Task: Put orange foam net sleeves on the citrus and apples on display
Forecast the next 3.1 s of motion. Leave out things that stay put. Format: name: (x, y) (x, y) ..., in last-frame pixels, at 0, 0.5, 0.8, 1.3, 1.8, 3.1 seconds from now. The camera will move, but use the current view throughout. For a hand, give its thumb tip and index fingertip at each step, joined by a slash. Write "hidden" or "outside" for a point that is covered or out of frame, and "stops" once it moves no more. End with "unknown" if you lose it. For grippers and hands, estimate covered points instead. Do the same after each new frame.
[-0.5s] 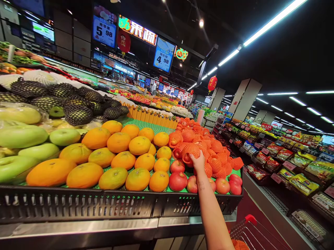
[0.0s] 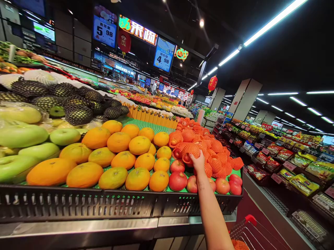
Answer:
large red apple: (177, 167) (177, 167) (177, 167) (177, 167) (177, 167) (186, 156)
apple in orange foam net: (191, 153) (198, 150) (198, 149) (192, 148) (189, 150) (199, 149)
right hand: (190, 153)/(195, 151) (194, 153)/(198, 150) (197, 151)/(202, 150) (193, 152)/(196, 147) (195, 150)/(194, 150) (204, 151)/(201, 147)

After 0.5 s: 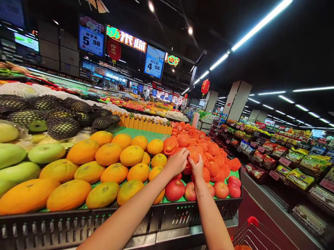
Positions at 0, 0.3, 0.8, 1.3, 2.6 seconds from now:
large red apple: (177, 176) (177, 176) (177, 176) (177, 176) (181, 162)
apple in orange foam net: (194, 155) (194, 154) (188, 153) (185, 156) (194, 154)
left hand: (186, 159)/(190, 157) (184, 159)/(186, 153) (187, 162)/(180, 148) (180, 166)/(179, 144) (183, 170)/(183, 155)
right hand: (190, 158)/(194, 154) (193, 156)/(198, 154) (189, 157)/(192, 152) (190, 155)/(190, 155) (200, 155)/(196, 151)

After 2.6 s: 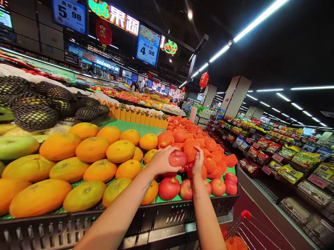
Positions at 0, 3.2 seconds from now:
large red apple: (177, 159) (170, 168)
left hand: (179, 167)/(180, 151) (176, 159)/(173, 159)
right hand: (198, 152)/(194, 148) outside

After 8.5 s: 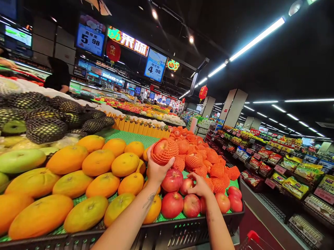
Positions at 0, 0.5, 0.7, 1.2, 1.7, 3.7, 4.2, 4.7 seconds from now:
apple in orange foam net: (163, 152) (162, 151) (162, 151) (163, 151) (162, 151) (153, 161) (149, 167) (151, 167)
apple in orange foam net: (207, 185) (207, 185) (207, 185) (207, 185) (205, 186) (198, 186) (200, 187) (200, 183)
left hand: (173, 157)/(155, 145) (171, 156)/(151, 145) (171, 155)/(151, 145) (171, 155)/(153, 145) (171, 155)/(152, 145) (161, 157)/(166, 158) (169, 159)/(170, 167) (182, 167)/(178, 177)

